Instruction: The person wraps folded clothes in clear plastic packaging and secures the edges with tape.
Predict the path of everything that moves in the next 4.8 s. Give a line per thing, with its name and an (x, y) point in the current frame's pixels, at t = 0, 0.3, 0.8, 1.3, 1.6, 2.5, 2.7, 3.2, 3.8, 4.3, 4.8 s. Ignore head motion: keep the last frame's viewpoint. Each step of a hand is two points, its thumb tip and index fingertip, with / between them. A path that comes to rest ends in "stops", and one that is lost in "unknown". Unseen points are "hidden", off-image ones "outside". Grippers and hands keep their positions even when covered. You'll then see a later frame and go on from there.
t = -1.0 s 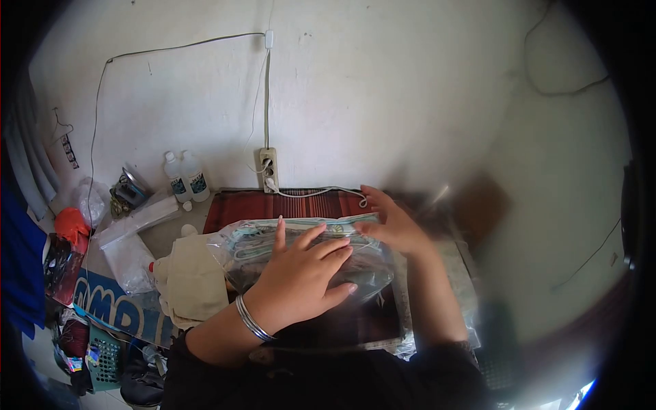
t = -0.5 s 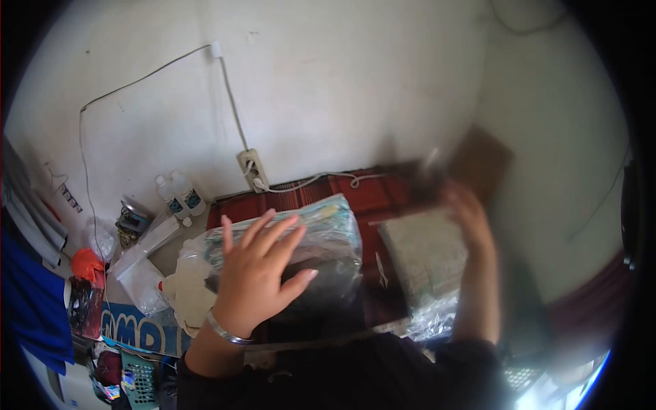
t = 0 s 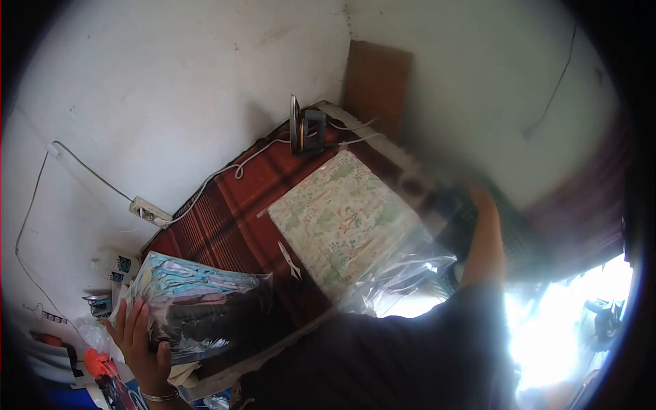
folded clothes in clear plastic bag: (200, 307) (207, 302) (148, 332) (135, 342) (138, 337) (148, 329) (132, 341) (142, 354) (136, 370) stops
left hand: (167, 339)/(143, 307) (166, 334)/(140, 305) (164, 351)/(137, 327) (163, 363)/(139, 338) (166, 365)/(141, 340) (168, 365)/(143, 340) (164, 368)/(139, 342) (107, 361)/(82, 345) (101, 348)/(98, 337) (97, 347)/(91, 327) (122, 360)/(104, 335)
right hand: (463, 180)/(467, 181) (445, 175)/(446, 182) (414, 150)/(413, 147) (137, 321)/(139, 312) (138, 313)/(139, 302) (143, 284)/(138, 247) (123, 325)/(112, 289) (153, 357)/(135, 331) (134, 362)/(120, 346) (130, 373)/(112, 351) (135, 375)/(124, 364)

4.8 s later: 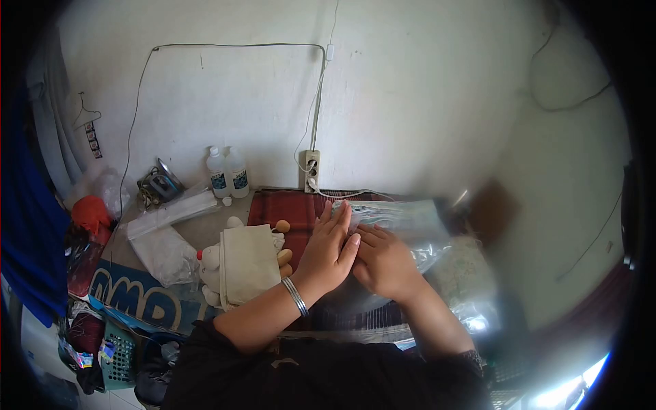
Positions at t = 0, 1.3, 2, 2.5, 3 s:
folded clothes in clear plastic bag: (377, 252) (381, 247) (398, 240) (372, 255) (373, 250)
left hand: (357, 238)/(348, 205) (344, 272)/(353, 228) (345, 267)/(361, 230) (333, 258)/(334, 234) (326, 260)/(344, 236)
right hand: (357, 262)/(351, 243) (365, 261)/(362, 240) (532, 238)/(526, 234) (500, 288)/(501, 291) (517, 272)/(518, 272)

